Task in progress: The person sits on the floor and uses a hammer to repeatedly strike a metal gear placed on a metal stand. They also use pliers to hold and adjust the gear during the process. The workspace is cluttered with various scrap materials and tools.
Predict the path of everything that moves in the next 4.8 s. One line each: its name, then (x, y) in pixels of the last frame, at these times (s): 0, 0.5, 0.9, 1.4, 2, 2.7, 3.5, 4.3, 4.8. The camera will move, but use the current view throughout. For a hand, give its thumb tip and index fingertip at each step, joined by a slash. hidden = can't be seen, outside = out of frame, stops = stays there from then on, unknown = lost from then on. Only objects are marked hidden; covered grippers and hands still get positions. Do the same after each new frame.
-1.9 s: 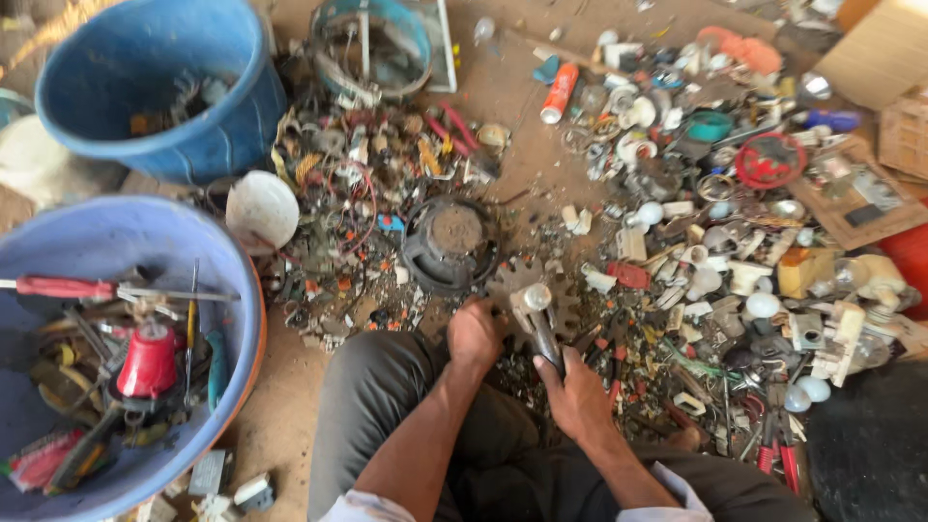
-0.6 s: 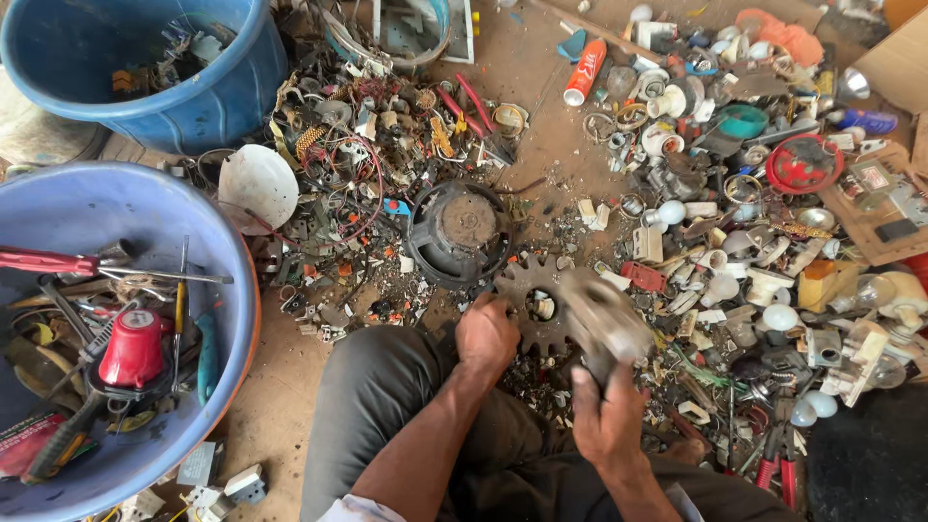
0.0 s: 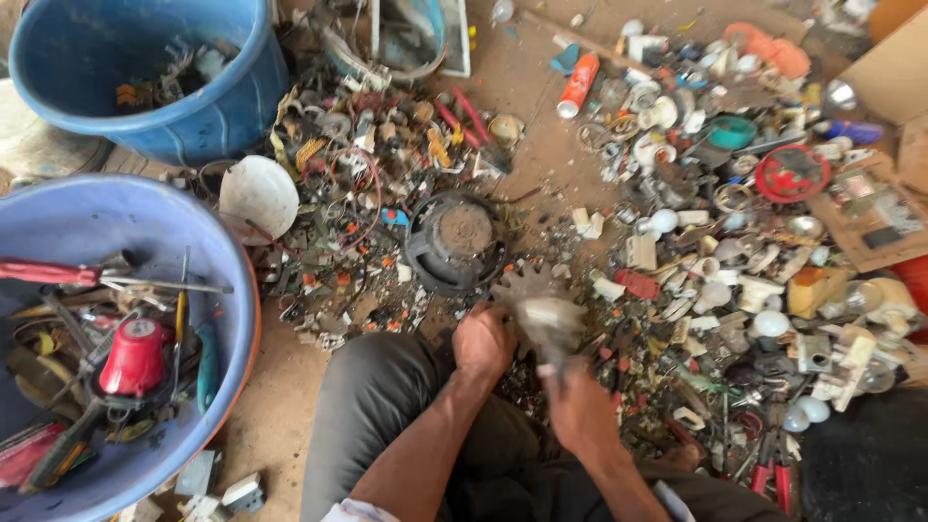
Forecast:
metal hammer: (554, 345) (568, 339) (550, 348) (610, 349) (562, 330) (608, 362) (602, 367) (553, 345) (587, 336)
left hand: (509, 326)/(507, 315) (499, 338)/(505, 320) (474, 292)/(469, 286) (439, 275)/(457, 274) (467, 262)/(478, 281) (526, 321)/(529, 318) (515, 316)/(517, 309) (507, 319)/(507, 291) (502, 319)/(505, 284)
right hand: (547, 366)/(559, 368) (560, 362)/(568, 368) (546, 376)/(555, 377) (594, 380)/(588, 370) (562, 360)/(569, 371) (598, 373)/(589, 398) (586, 371)/(580, 391) (544, 370)/(558, 373) (570, 368)/(576, 364)

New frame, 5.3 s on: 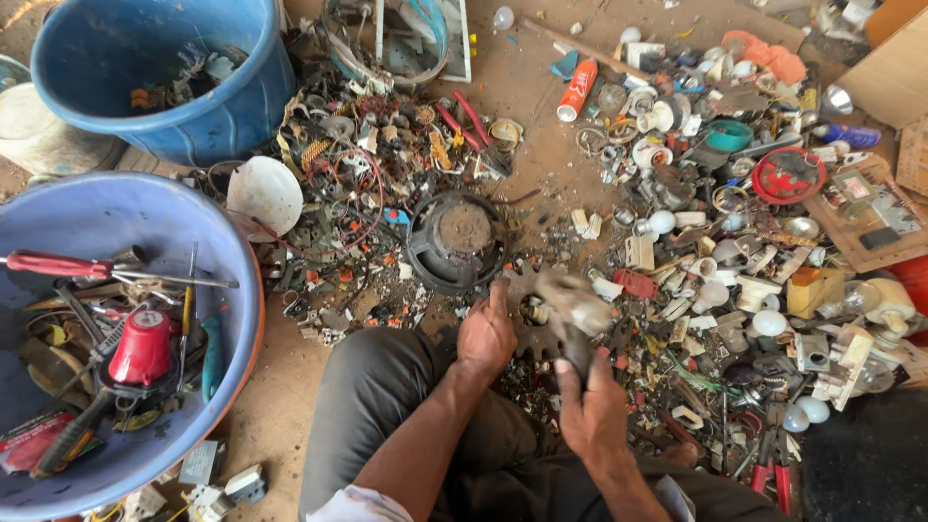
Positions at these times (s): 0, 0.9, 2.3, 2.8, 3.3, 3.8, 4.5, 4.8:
metal hammer: (577, 336) (701, 387) (621, 408) stops
pliers with red and black handles: (624, 365) (624, 365) (417, 483) (451, 488) outside outside outside outside
left hand: (504, 324)/(502, 283) (626, 407)/(603, 386) outside/(427, 469) outside/(456, 493) outside outside outside outside
right hand: (562, 367)/(575, 359) (680, 361)/(684, 379) (515, 329)/(513, 312) (513, 419)/(511, 407) (534, 438)/(529, 423) (536, 479)/(528, 463) outside/(541, 501) (629, 517)/(622, 486)

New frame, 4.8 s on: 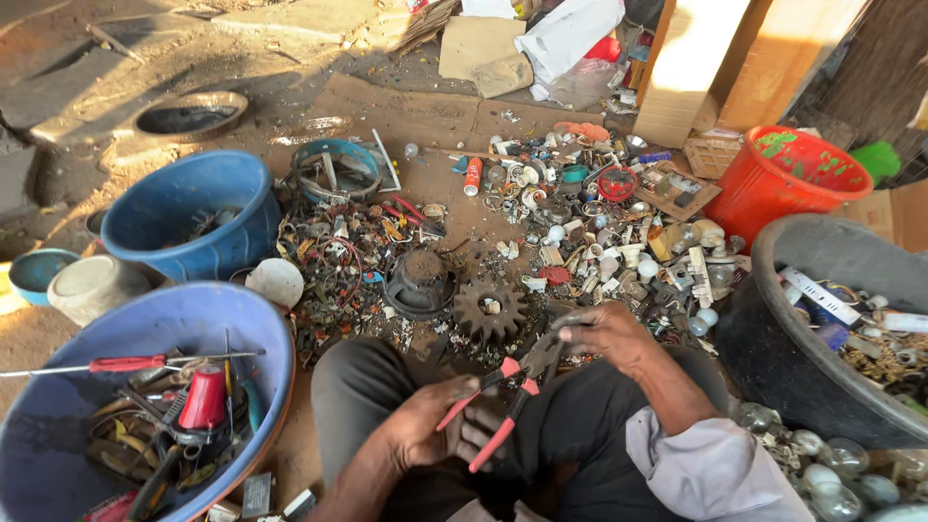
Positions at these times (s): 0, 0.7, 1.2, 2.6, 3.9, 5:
metal hammer: (559, 318) (559, 318) (561, 326) (499, 299) (531, 299) (505, 284)
pliers with red and black handles: (519, 377) (518, 334) (438, 304) (435, 299) (439, 290) (432, 291)
left hand: (473, 380)/(496, 403) (504, 369)/(479, 333) (422, 327)/(409, 299) (409, 325)/(402, 298) (420, 319)/(406, 296) (420, 320)/(405, 296)
right hand: (565, 333)/(559, 326) (552, 305)/(544, 301) (548, 337)/(569, 325) (496, 313)/(512, 311) (521, 300)/(531, 310) (503, 300)/(512, 309)

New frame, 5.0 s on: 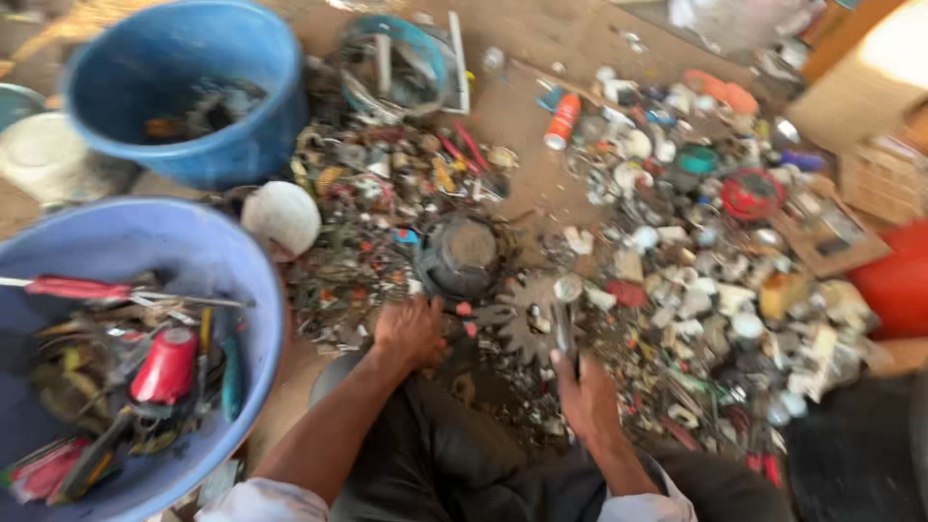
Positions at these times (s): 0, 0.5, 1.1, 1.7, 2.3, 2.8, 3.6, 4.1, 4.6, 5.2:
metal hammer: (566, 334) (554, 349) (571, 352) (573, 382) (571, 371) stops
pliers with red and black handles: (467, 318) (466, 331) (474, 324) (478, 322) (536, 414) (501, 360) (457, 321) (458, 307) (459, 312) (478, 310)
left hand: (444, 353)/(431, 314) (438, 356)/(425, 312) (440, 355)/(426, 314) (448, 351)/(440, 304) (480, 413)/(507, 378) (449, 382)/(447, 381) (447, 345)/(438, 341) (449, 344)/(441, 340) (452, 341)/(443, 340) (449, 327)/(452, 333)
right hand: (559, 361)/(566, 368) (540, 358)/(553, 365) (561, 369)/(569, 383) (553, 392)/(554, 403) (605, 415)/(593, 406) unknown

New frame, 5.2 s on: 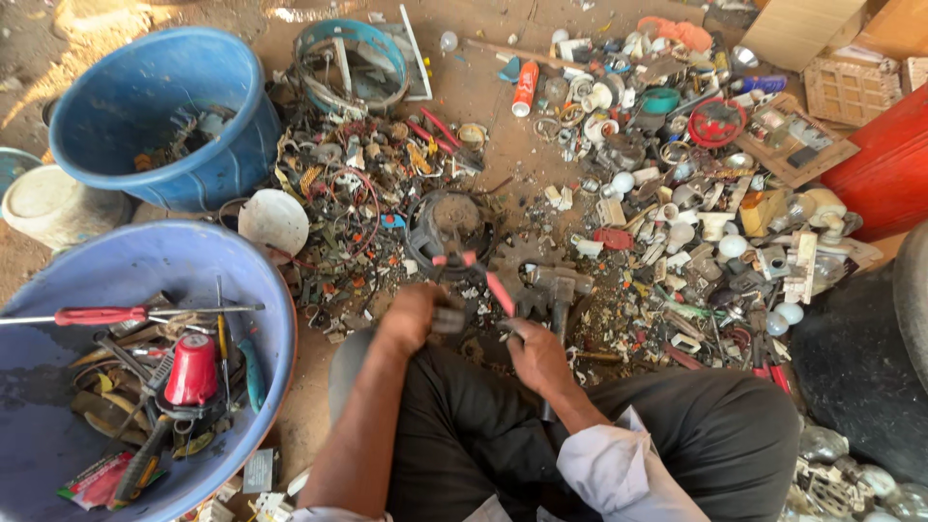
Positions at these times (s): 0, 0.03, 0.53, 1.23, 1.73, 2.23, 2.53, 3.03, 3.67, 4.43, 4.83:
pliers with red and black handles: (461, 267) (461, 269) (453, 263) (454, 254) (509, 303) (509, 303) (509, 303) (509, 303) (509, 303) (504, 306) (514, 339)
small metal and plastic scrap part: (508, 325) (510, 330) (514, 332) hidden hidden (543, 319) (527, 319) (533, 321) (532, 321) (461, 279) (465, 279)
left hand: (437, 287)/(442, 294) (440, 290)/(441, 296) (436, 286)/(438, 284) (447, 305)/(448, 310) (473, 325)/(467, 309) (536, 312)/(537, 307) (523, 314)/(523, 320) (522, 317)/(527, 316) (526, 323)/(527, 317) (444, 272)/(453, 266) (452, 273)/(455, 266)
right hand: (510, 340)/(506, 329) (509, 345)/(506, 332) (511, 342)/(513, 327) (539, 321)/(536, 308) (591, 315)/(588, 300) (546, 333)/(547, 318) (537, 332)/(538, 319) (540, 320)/(530, 324) (537, 321)/(533, 320) (500, 332)/(501, 334) (556, 388)/(524, 343)

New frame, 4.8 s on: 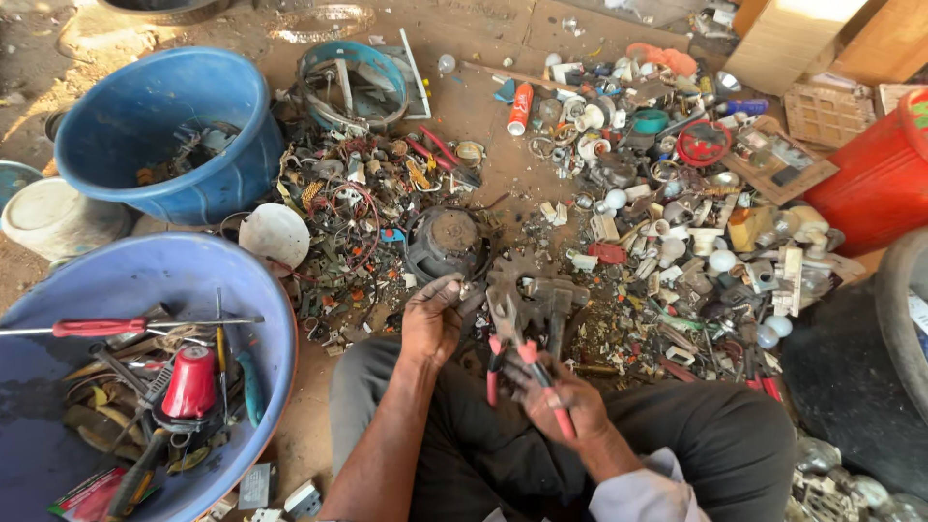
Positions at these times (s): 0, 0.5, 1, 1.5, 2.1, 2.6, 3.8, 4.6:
pliers with red and black handles: (513, 349) (487, 346) (490, 346) (505, 355) (514, 351) (521, 343) (522, 372) (522, 372)
small metal and plastic scrap part: (465, 290) (448, 284) (454, 285) (463, 302) (468, 304) (467, 302) (526, 328) (526, 329)
left hand: (453, 284)/(456, 277) (440, 281)/(443, 275) (452, 284)/(453, 278) (463, 298)/(466, 296) (468, 298)/(465, 306) (466, 289)/(467, 306) (519, 328)/(521, 324) (520, 330)/(523, 326)
right hand: (555, 397)/(523, 353) (506, 401)/(491, 363) (507, 400)/(504, 380) (530, 402)/(519, 371) (536, 398)/(533, 373) (550, 379)/(546, 365) (531, 332)/(529, 334) (531, 337)/(531, 331)

